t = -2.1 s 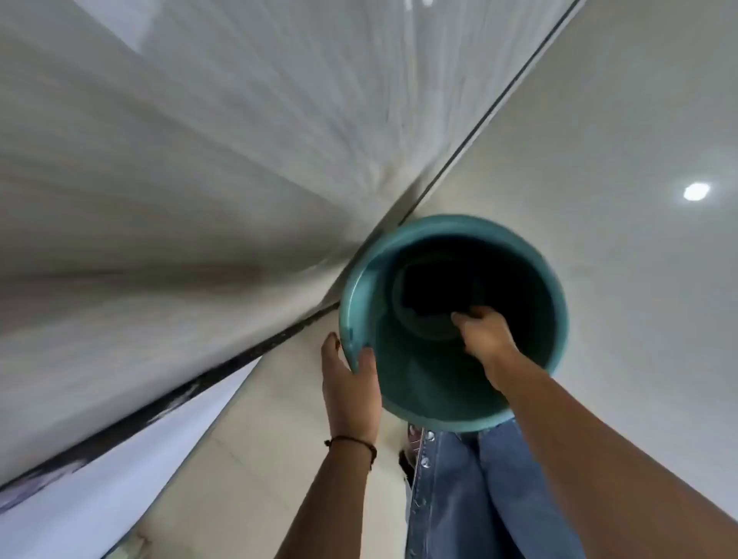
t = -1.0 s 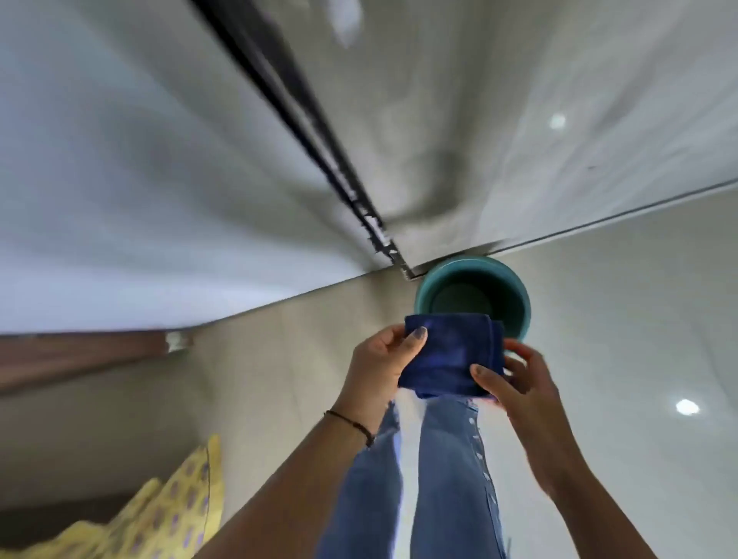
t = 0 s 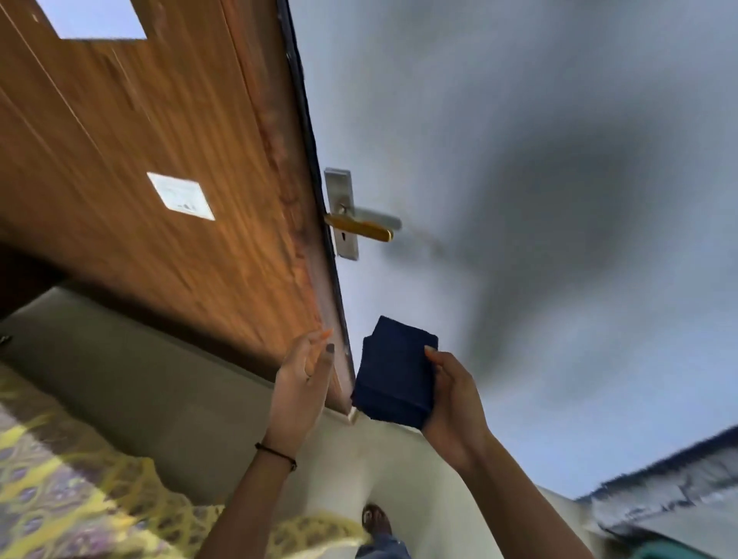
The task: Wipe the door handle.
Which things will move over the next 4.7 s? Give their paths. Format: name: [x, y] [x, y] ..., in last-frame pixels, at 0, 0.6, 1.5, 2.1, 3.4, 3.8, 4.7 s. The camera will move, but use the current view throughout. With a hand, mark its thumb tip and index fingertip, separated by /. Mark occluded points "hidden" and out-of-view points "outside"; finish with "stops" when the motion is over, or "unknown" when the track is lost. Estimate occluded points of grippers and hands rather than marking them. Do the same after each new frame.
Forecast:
dark blue rag: [395, 372] [365, 199] [356, 219] [339, 217] [385, 257] [351, 245] [337, 242]
left hand: [333, 344]/[333, 328] [304, 194]/[283, 158] [293, 196]/[276, 157] [291, 194]/[275, 157] [299, 209]/[285, 163] stops
right hand: [418, 353]/[398, 345] [367, 210]/[367, 188] [346, 232]/[359, 209] [321, 228]/[326, 206] [384, 248]/[398, 237] [366, 236]/[364, 230] [340, 233]/[354, 235]

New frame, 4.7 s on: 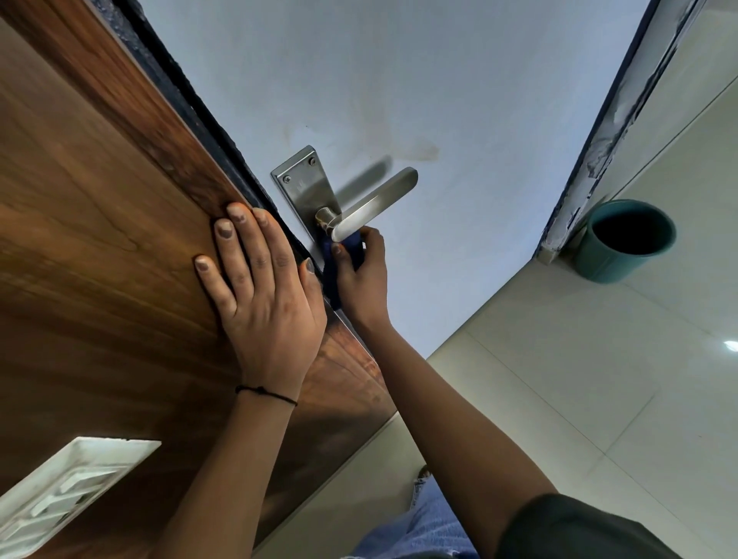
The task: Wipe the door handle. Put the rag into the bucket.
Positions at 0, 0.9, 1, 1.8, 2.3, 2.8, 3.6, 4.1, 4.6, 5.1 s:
dark blue rag: [340, 263] [381, 225] [345, 251] [386, 221] [376, 227] [386, 203] [387, 247] [391, 296] [735, 248] outside
left hand: [301, 260]/[257, 212] [297, 264]/[250, 218] [296, 264]/[249, 217] [294, 263]/[245, 217] [295, 262]/[246, 217] [292, 259]/[248, 216] [293, 260]/[247, 215] [331, 264]/[258, 219] [709, 231]/[701, 225] outside
right hand: [336, 248]/[347, 236] [374, 240]/[383, 210] [340, 267]/[342, 236] [378, 235]/[383, 206] [372, 242]/[373, 210] [387, 201]/[383, 187] [378, 227]/[388, 216] [380, 276]/[366, 260] outside outside

